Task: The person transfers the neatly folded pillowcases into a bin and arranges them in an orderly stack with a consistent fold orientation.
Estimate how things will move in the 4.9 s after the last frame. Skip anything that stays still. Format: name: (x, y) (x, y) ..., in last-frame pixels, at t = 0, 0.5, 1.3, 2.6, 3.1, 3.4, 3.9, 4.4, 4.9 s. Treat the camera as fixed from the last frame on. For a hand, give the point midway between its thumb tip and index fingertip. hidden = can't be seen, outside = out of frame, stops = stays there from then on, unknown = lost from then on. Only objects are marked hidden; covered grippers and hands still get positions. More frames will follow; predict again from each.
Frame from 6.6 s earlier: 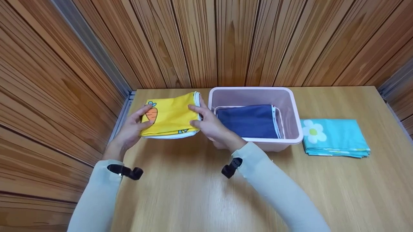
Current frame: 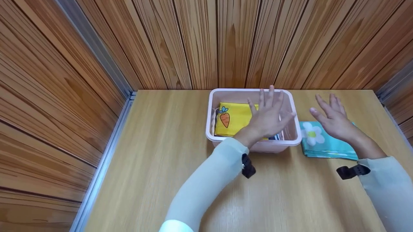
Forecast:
folded turquoise flower pillowcase: (330, 140) (330, 140) (330, 140) (328, 145) (329, 147) (330, 151) (333, 153) (334, 152) (333, 156)
left hand: (292, 102) (328, 112) (352, 151) (312, 147) (312, 147) (309, 145) (310, 145) unknown
right hand: (317, 103) (344, 105) (356, 127) unknown

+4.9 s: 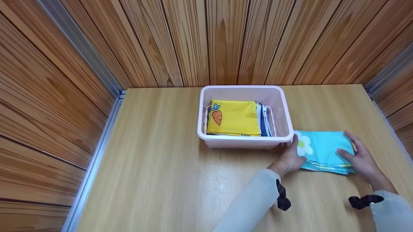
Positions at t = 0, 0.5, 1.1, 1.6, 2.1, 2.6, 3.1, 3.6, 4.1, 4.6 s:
folded turquoise flower pillowcase: (325, 151) (324, 153) (326, 153) (330, 150) (337, 144) (348, 138) (354, 131) (355, 125) (350, 118) (339, 113)
left hand: (303, 145) (304, 149) (305, 149) (309, 145) (317, 140) (326, 135) (329, 128) (329, 122) (326, 116) (314, 110)
right hand: (344, 140) (337, 150) (339, 150) (344, 145) (354, 139) (366, 133) (374, 125) (377, 119) (373, 112) (364, 107)

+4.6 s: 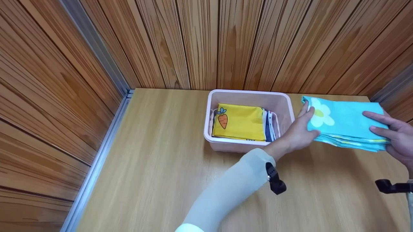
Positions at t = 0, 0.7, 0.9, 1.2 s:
folded turquoise flower pillowcase: (345, 123) (328, 115) (322, 112) (313, 111)
left hand: (321, 119) (302, 109) (297, 107) (289, 107)
right hand: (370, 119) (352, 110) (347, 108) (340, 106)

